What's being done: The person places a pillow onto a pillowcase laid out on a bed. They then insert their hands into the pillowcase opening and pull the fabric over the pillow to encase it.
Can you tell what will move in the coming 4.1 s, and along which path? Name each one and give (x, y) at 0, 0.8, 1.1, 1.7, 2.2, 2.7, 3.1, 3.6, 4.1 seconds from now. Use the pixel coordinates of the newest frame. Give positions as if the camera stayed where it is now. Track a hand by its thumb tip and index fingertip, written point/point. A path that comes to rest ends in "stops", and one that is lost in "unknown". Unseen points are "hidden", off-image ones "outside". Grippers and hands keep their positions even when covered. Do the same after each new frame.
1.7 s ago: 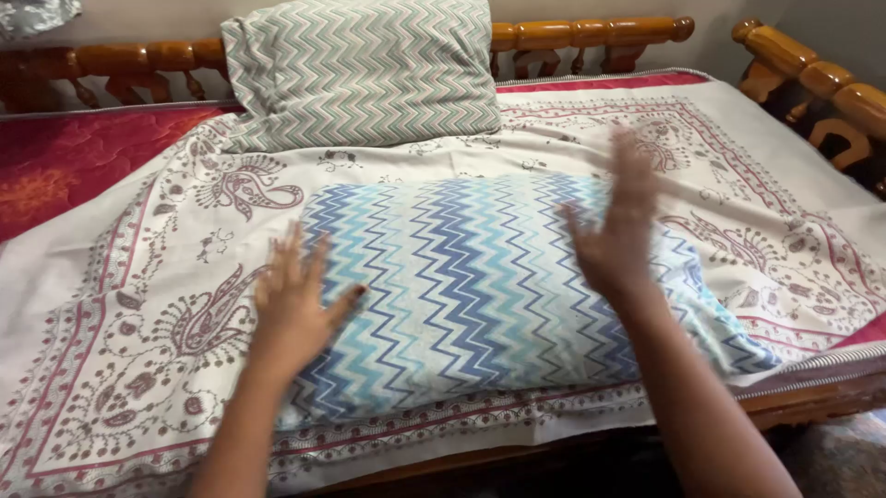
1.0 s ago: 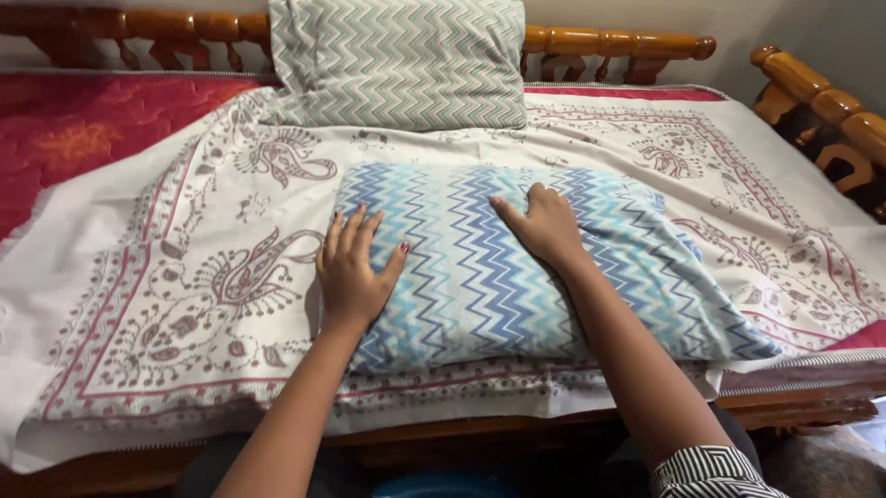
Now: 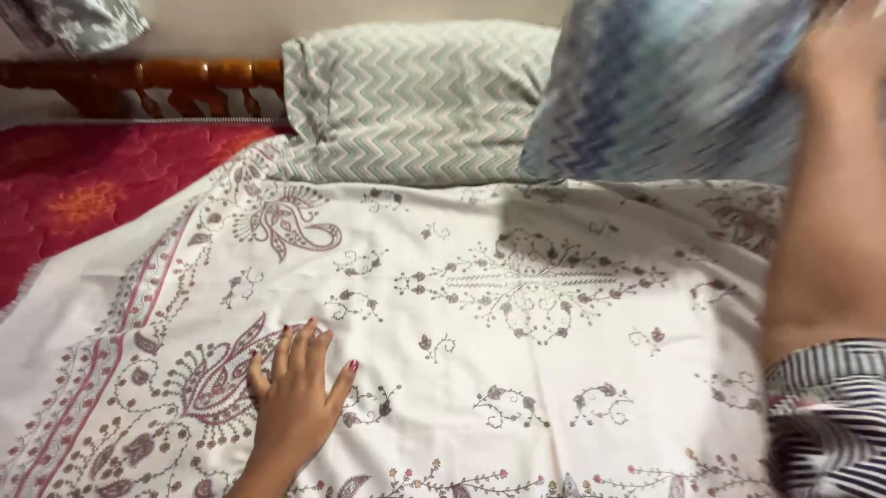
blue zigzag pillow: (685, 90) (646, 141) stops
white paisley bedsheet: (519, 297) (516, 287) (523, 292) (521, 308) (516, 314) (519, 318) (524, 313) (538, 322) (536, 319)
left hand: (348, 369)/(326, 333) (340, 351)/(327, 324) (339, 352)/(335, 334) outside outside outside outside outside outside
right hand: (809, 7)/outside (810, 304)/(838, 286) outside outside outside outside outside outside outside

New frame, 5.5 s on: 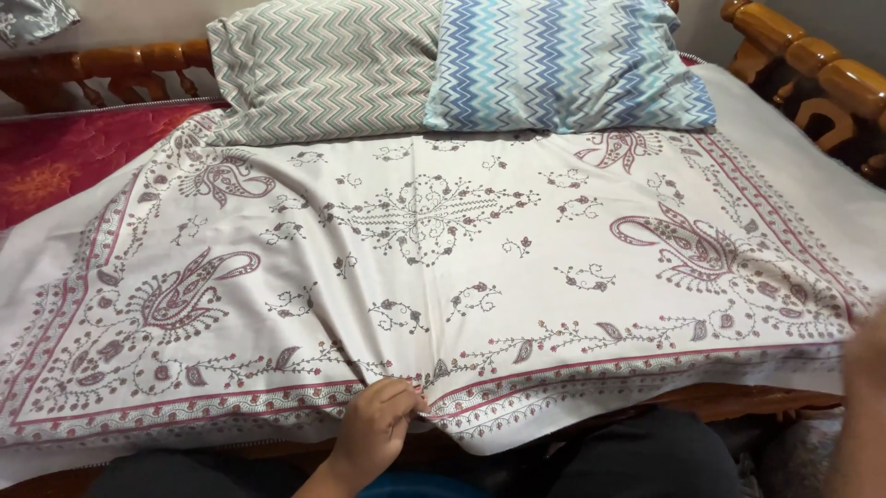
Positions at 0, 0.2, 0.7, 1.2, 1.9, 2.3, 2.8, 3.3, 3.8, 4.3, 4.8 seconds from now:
white paisley bedsheet: (418, 235) (411, 236) (406, 235) (407, 237) (412, 230) (416, 232) (413, 233) (411, 222) (428, 217) (448, 223) (448, 223)
left hand: (408, 409)/(419, 407) (406, 407)/(412, 405) (420, 410)/(423, 384) (128, 361)/(74, 333) (36, 382)/(20, 395) (6, 409)/outside outside (306, 276)/(291, 253) (373, 296)/(354, 262) (376, 295)/(360, 257) (535, 256)/(527, 221)
right hand: (813, 296)/(833, 296) (660, 231)/(673, 213) (461, 289)/(468, 246) (434, 333)/(428, 288) (438, 314)/(430, 283) (441, 318)/(432, 285) (444, 322)/(434, 287) (431, 325)/(415, 288) (648, 230)/(662, 215) (764, 456)/(808, 436) outside

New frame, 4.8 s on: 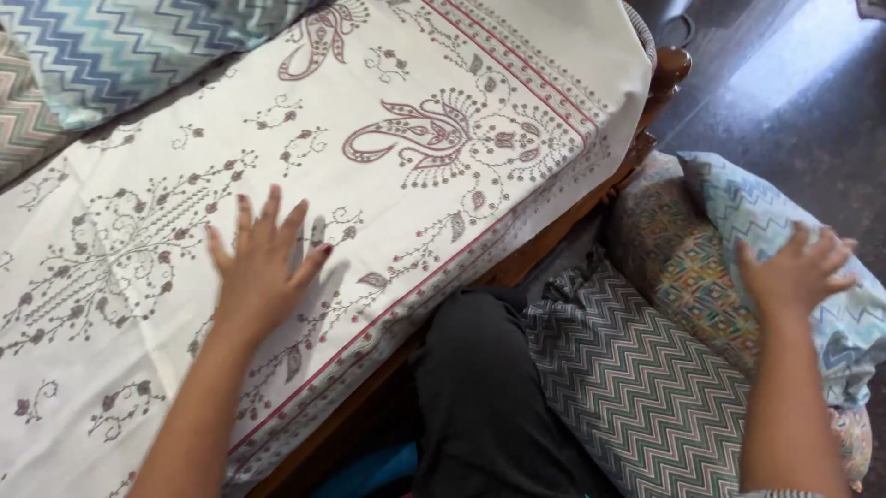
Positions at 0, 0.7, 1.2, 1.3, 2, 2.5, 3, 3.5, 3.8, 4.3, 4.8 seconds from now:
blue zigzag pillow: (789, 270) (773, 325) (617, 302) (592, 299) (200, 242) (129, 305) (161, 291) (211, 278) (198, 284) (136, 329) (151, 348)
left hand: (327, 254)/(305, 212) (361, 283)/(350, 248) (332, 420)/(330, 367) (328, 430)/(324, 376) outside (106, 412)/(42, 379) (99, 417)/(58, 378) outside/(12, 359) outside/(19, 360) outside (117, 417)/(74, 370)
right hand: (739, 243)/(801, 226) (740, 339)/(787, 350) unknown

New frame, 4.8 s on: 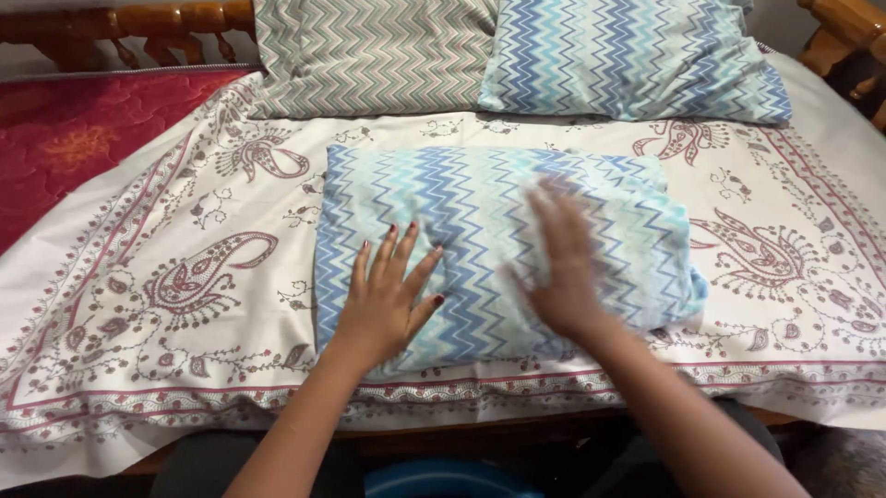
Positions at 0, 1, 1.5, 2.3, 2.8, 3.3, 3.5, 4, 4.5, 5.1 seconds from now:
blue zigzag pillow: (501, 256) (498, 249) (486, 244) (484, 247) (512, 241) (512, 240) (516, 243) (518, 243) (519, 240) (526, 231)
left hand: (431, 289)/(427, 243) (426, 286)/(431, 243) (424, 285)/(429, 242) (421, 285)/(425, 242) (418, 285)/(422, 240) (425, 279)/(427, 235) (403, 247)/(375, 185) (437, 264)/(410, 216) (433, 263)/(412, 218) (438, 251)/(429, 209)
right hand: (522, 253)/(538, 201) (583, 194)/(593, 169) (621, 193)/(624, 181) (614, 190)/(621, 194) (752, 232)/(766, 231) (504, 231)/(523, 181) (495, 245)/(511, 197) (497, 242)/(515, 192) (453, 260)/(456, 212) (453, 260)/(454, 215)

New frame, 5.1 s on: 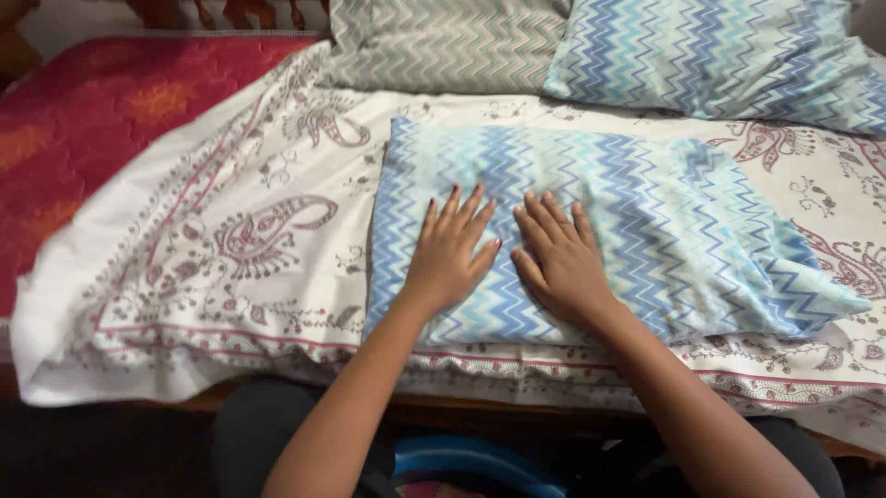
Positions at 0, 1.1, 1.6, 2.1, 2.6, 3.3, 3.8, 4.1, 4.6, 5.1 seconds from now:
blue zigzag pillow: (588, 235) (571, 250) (554, 242) (569, 243) (579, 248) (565, 242) (576, 254) (581, 252) (570, 253) (567, 247)
left hand: (495, 246)/(490, 204) (503, 219)/(499, 238) (485, 184)/(476, 224) (495, 185)/(487, 221) (450, 228)/(434, 264) (462, 255)/(446, 281) (445, 226)/(428, 177) (469, 244)/(455, 205) (398, 206)/(405, 195) (458, 251)/(451, 213)
right hand: (509, 256)/(514, 212) (534, 183)/(545, 214) (576, 155)/(578, 195) (500, 263)/(513, 298) (581, 223)/(594, 243) (550, 231)/(583, 180) (496, 271)/(506, 223) (511, 243)/(517, 198) (439, 179)/(457, 149) (445, 94)/(460, 51)

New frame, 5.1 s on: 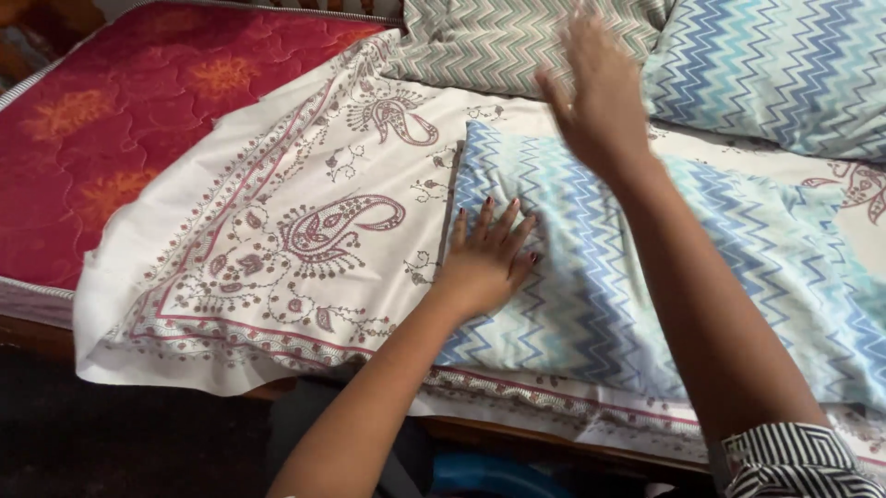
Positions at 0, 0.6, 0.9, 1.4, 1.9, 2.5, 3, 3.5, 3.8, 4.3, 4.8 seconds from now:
blue zigzag pillow: (658, 270) (645, 270) (661, 273) (679, 283) (677, 286) (669, 271) (680, 279) (677, 276) stops
left hand: (531, 259)/(528, 216) (471, 197)/(473, 175) (481, 203)/(489, 195) (503, 232)/(498, 194) (506, 232)/(495, 200) (562, 280)/(558, 228) (531, 258)/(519, 199) (527, 258)/(518, 210) (525, 257)/(519, 212) (526, 251)/(519, 210) (559, 268)/(540, 214)
right hand: (545, 88)/(567, 40) (492, 174)/(510, 132) (520, 221)/(565, 158) (526, 266)/(527, 221) (598, 321)/(598, 277) (597, 323)/(597, 280) (714, 334)/(738, 283) (639, 330)/(646, 264) (542, 335)/(546, 283) (570, 303)/(582, 251) (577, 301)/(582, 253)

